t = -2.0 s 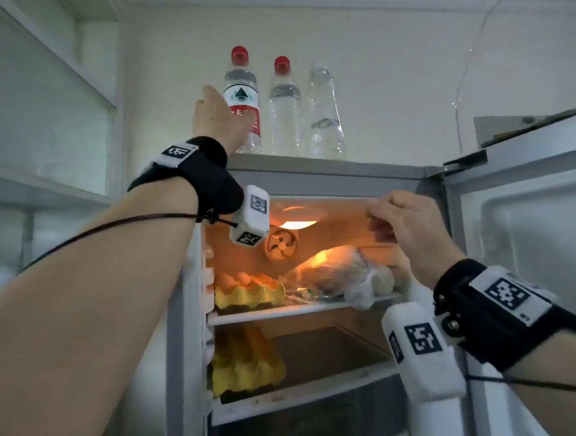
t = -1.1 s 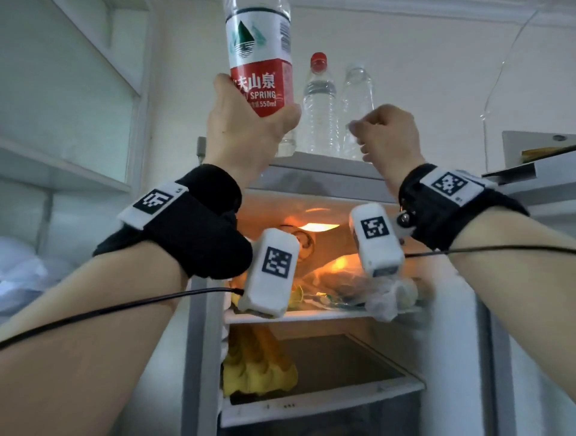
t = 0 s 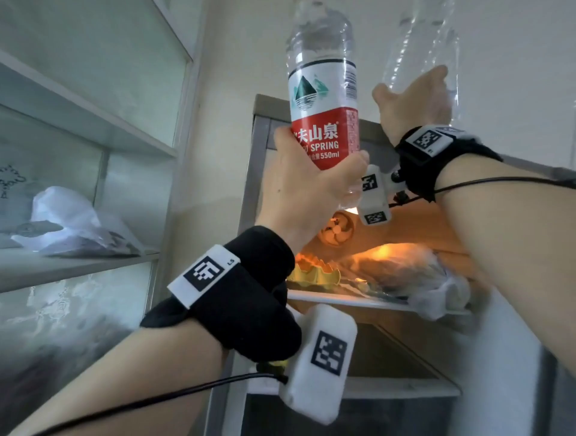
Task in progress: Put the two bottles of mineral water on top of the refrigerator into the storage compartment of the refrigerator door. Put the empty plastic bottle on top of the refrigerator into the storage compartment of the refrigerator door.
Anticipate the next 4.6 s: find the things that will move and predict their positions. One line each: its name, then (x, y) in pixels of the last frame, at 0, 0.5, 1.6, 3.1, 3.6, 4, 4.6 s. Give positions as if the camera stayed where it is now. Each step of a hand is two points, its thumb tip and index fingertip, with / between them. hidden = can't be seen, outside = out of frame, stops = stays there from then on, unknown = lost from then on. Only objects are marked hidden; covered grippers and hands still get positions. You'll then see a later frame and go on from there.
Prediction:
water bottle with red and white label: (324, 99) (366, 152) outside outside outside stops
unlabelled water bottle with red cap: (417, 54) (489, 103) outside outside outside outside outside
left hand: (367, 154)/(319, 131) (405, 174)/(355, 155) outside outside outside/(522, 432) (442, 224)/(446, 215) (472, 101)/(424, 87)
right hand: (381, 84)/(422, 79) (478, 87)/(518, 72) outside outside outside (556, 254)/(539, 260) (517, 281)/(508, 284)

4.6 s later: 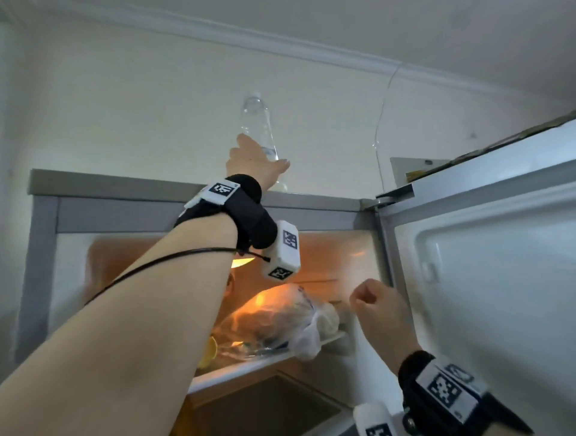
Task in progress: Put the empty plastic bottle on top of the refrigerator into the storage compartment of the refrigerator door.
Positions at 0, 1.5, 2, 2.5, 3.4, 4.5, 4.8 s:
clear empty plastic bottle: (260, 139) (340, 295) (486, 431) outside outside hidden hidden
left hand: (285, 157)/(249, 147) (379, 334)/(346, 308) outside outside outside unknown
right hand: (356, 300)/(351, 305) (458, 380)/(445, 385) outside outside outside unknown

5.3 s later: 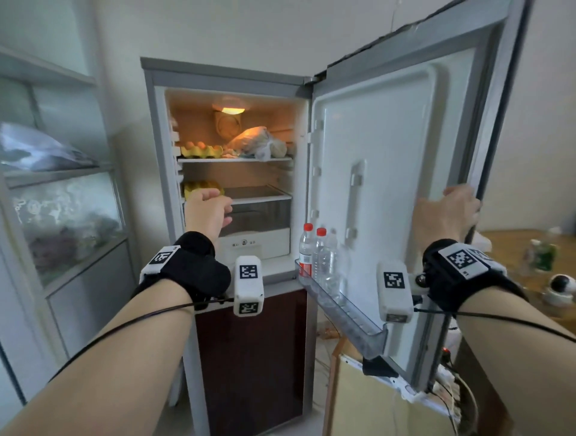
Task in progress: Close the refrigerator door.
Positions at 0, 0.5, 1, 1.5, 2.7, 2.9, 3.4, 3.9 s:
upper refrigerator door: (396, 193) (392, 190) (358, 195) (311, 184) (255, 170) (251, 170) (245, 168) (247, 168)
left hand: (229, 201)/(223, 190) (240, 192)/(231, 181) (267, 194)/(259, 183) (239, 198)/(232, 187) (161, 170)/(166, 172) (156, 168)/(160, 171) stops
right hand: (434, 208)/(447, 193) (430, 209)/(473, 192) (402, 206)/(420, 193) (302, 201)/(293, 208) (223, 179)/(232, 179) (218, 178)/(229, 180) stops

